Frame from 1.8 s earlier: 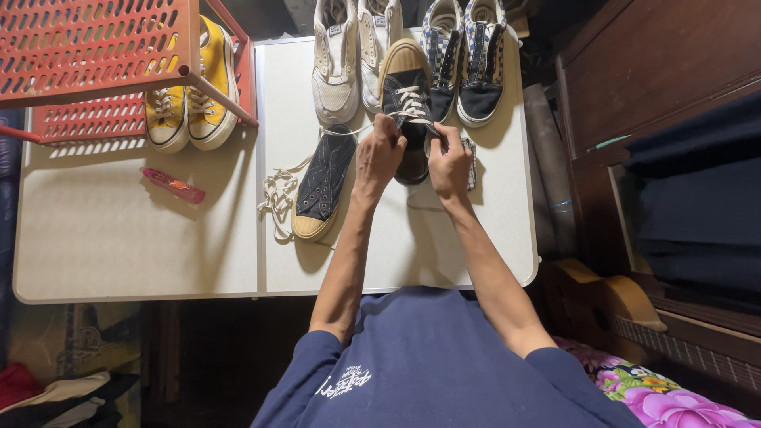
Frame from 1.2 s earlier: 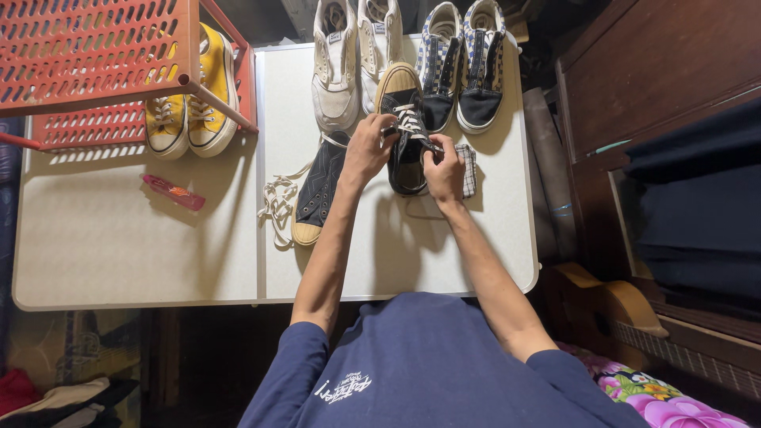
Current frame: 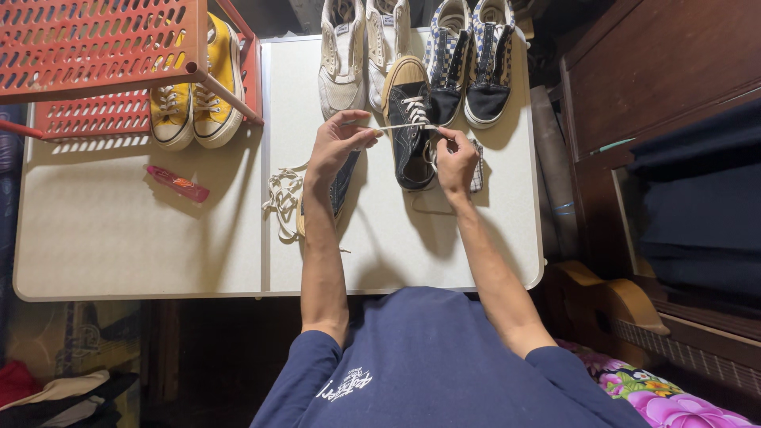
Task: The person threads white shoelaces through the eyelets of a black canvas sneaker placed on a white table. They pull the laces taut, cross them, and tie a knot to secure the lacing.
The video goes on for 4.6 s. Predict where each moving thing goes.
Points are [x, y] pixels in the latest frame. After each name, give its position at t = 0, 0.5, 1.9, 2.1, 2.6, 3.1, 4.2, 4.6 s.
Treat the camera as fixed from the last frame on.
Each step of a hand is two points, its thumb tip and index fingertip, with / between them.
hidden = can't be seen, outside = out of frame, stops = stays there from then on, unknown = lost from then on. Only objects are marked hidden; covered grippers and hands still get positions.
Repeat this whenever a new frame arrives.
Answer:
white shoelace: [409, 122] [406, 119] [395, 115] [393, 115] [384, 110] [381, 112] [400, 123] [415, 115]
left hand: [371, 132]/[367, 116] [376, 127]/[377, 104] [335, 94]/[335, 65] [330, 95]/[329, 61] [319, 83]/[316, 46] [322, 80]/[323, 45] [381, 141]/[372, 125] [413, 153]/[404, 117]
right hand: [443, 138]/[442, 127] [429, 141]/[437, 128] [423, 167]/[412, 154] [422, 143]/[424, 138] [414, 131]/[410, 121] [405, 124]/[415, 117] [426, 146]/[423, 144] [422, 142]/[424, 133]

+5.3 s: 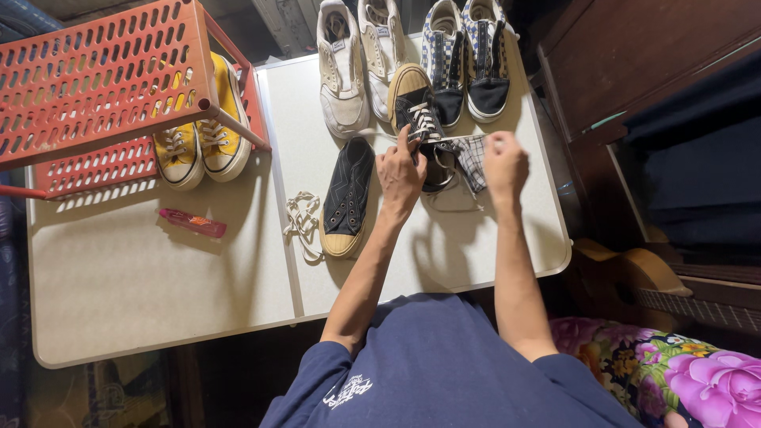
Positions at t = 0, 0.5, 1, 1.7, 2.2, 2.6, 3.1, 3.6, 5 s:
left hand: [420, 155]/[405, 125] [420, 154]/[403, 124] [416, 153]/[399, 121] [398, 130]/[389, 120] [407, 130]/[408, 122] [407, 133]/[406, 123] [415, 141]/[401, 118] [418, 151]/[407, 116] [427, 137]/[429, 129]
right hand: [490, 136]/[492, 137] [428, 151]/[430, 138] [507, 142]/[510, 139] [426, 148]/[426, 139] [433, 149]/[432, 141] [431, 153]/[432, 136] [427, 154]/[430, 148] [454, 137]/[453, 147] [445, 130]/[440, 123]

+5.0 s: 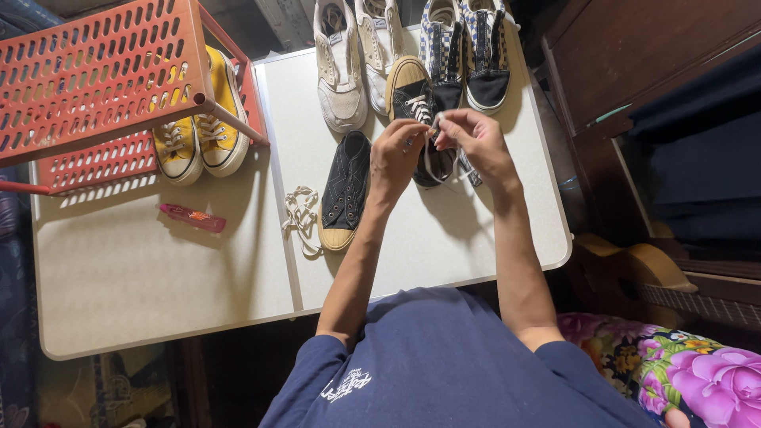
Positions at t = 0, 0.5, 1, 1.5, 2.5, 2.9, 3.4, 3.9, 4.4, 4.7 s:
black canvas sneaker with tan toe cap: [416, 114] [416, 114] [416, 114] [416, 114] [442, 120] [448, 118] [454, 121] [460, 133] stops
white shoelace: [428, 127] [425, 129] [425, 120] [432, 128] [442, 132] [461, 133] [454, 135] [451, 127] [454, 132] [457, 126]
left hand: [425, 132]/[427, 124] [425, 129]/[419, 98] [388, 106]/[394, 97] [296, 122]/[301, 114] [422, 145]/[420, 125] [444, 148]/[446, 133] [441, 140]/[444, 129] [443, 136]/[441, 131] [450, 138]/[448, 128] [453, 134]/[452, 127]
right hand: [444, 124]/[438, 118] [441, 133]/[415, 105] [454, 114]/[440, 80] [531, 97]/[548, 74] [587, 96]/[583, 95] [582, 95]/[581, 90] [573, 90]/[573, 89] [556, 78]/[558, 75] [554, 80]/[554, 65] [562, 78]/[564, 62]

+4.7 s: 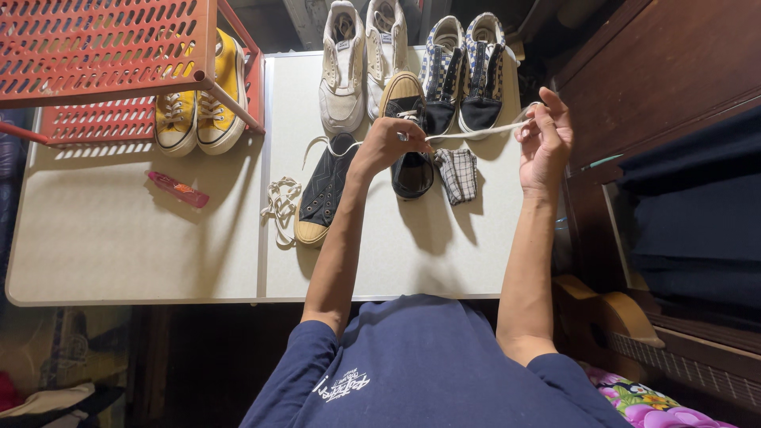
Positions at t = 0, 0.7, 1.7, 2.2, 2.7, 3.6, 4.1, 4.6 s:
white shoelace: [435, 138] [445, 131] [419, 138] [422, 138] [422, 134] stops
left hand: [431, 145]/[431, 138] [435, 135]/[434, 133] [431, 102]/[427, 99] [434, 92]/[435, 79] [430, 88]/[431, 75] [430, 87]/[429, 73] [423, 87]/[423, 73] [421, 87]/[422, 74]
right hand: [539, 107]/[542, 92] [471, 133]/[470, 125] [442, 154]/[443, 148] [444, 138]/[441, 131] [438, 144]/[440, 135] [433, 147]/[434, 133] [424, 151]/[431, 118] [425, 160]/[437, 128]

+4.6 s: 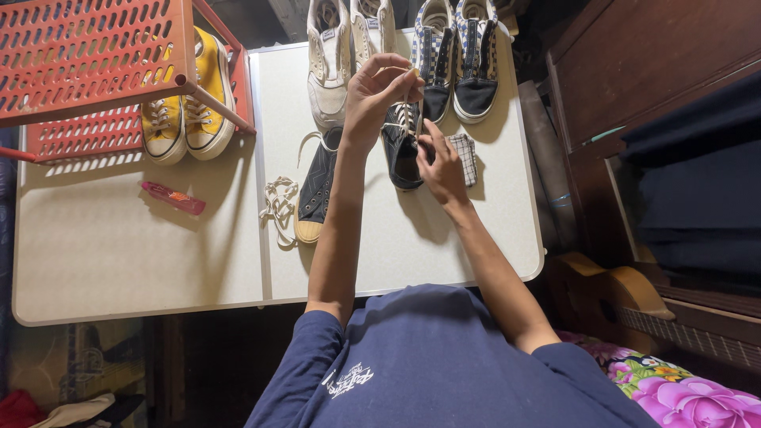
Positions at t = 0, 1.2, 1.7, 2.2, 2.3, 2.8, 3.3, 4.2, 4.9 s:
white shoelace: [408, 121] [405, 121] [405, 137] [423, 144] [426, 146] [412, 126] [410, 123] [408, 126] [405, 126]
left hand: [408, 77]/[407, 63] [401, 79]/[400, 68] [419, 94]/[417, 87] [414, 125]/[423, 114] [404, 140]/[419, 119] [399, 143]/[399, 117] [398, 142]/[396, 127] [406, 141]/[404, 138] [409, 166]/[403, 155]
right hand: [418, 151]/[428, 118] [415, 149]/[416, 137] [420, 137]/[425, 133] [496, 105]/[505, 102] [523, 105]/[537, 105] [490, 115]/[487, 112] [410, 153]/[415, 146] [415, 153]/[418, 142] [419, 145]/[423, 142]

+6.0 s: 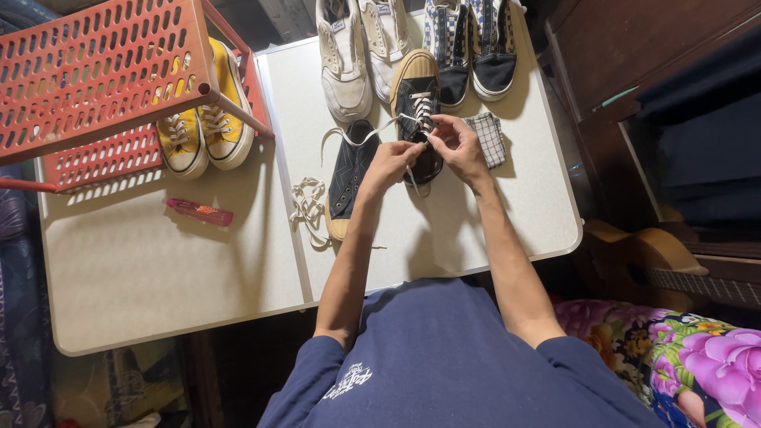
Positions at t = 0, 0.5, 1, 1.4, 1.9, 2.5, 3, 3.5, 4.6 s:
left hand: [420, 147]/[421, 153] [413, 150]/[421, 156] [413, 148]/[420, 155] [406, 147]/[412, 156] [394, 145]/[398, 158] [399, 137]/[393, 158] [403, 146]/[405, 158] [400, 144]/[404, 169] [416, 147]/[408, 140]
right hand: [430, 139]/[432, 119] [434, 136]/[431, 131] [432, 136]/[429, 130] [432, 139]/[436, 125] [438, 146]/[442, 134] [432, 146]/[431, 134] [434, 145]/[433, 134] [430, 143]/[433, 137] [440, 140]/[444, 133]

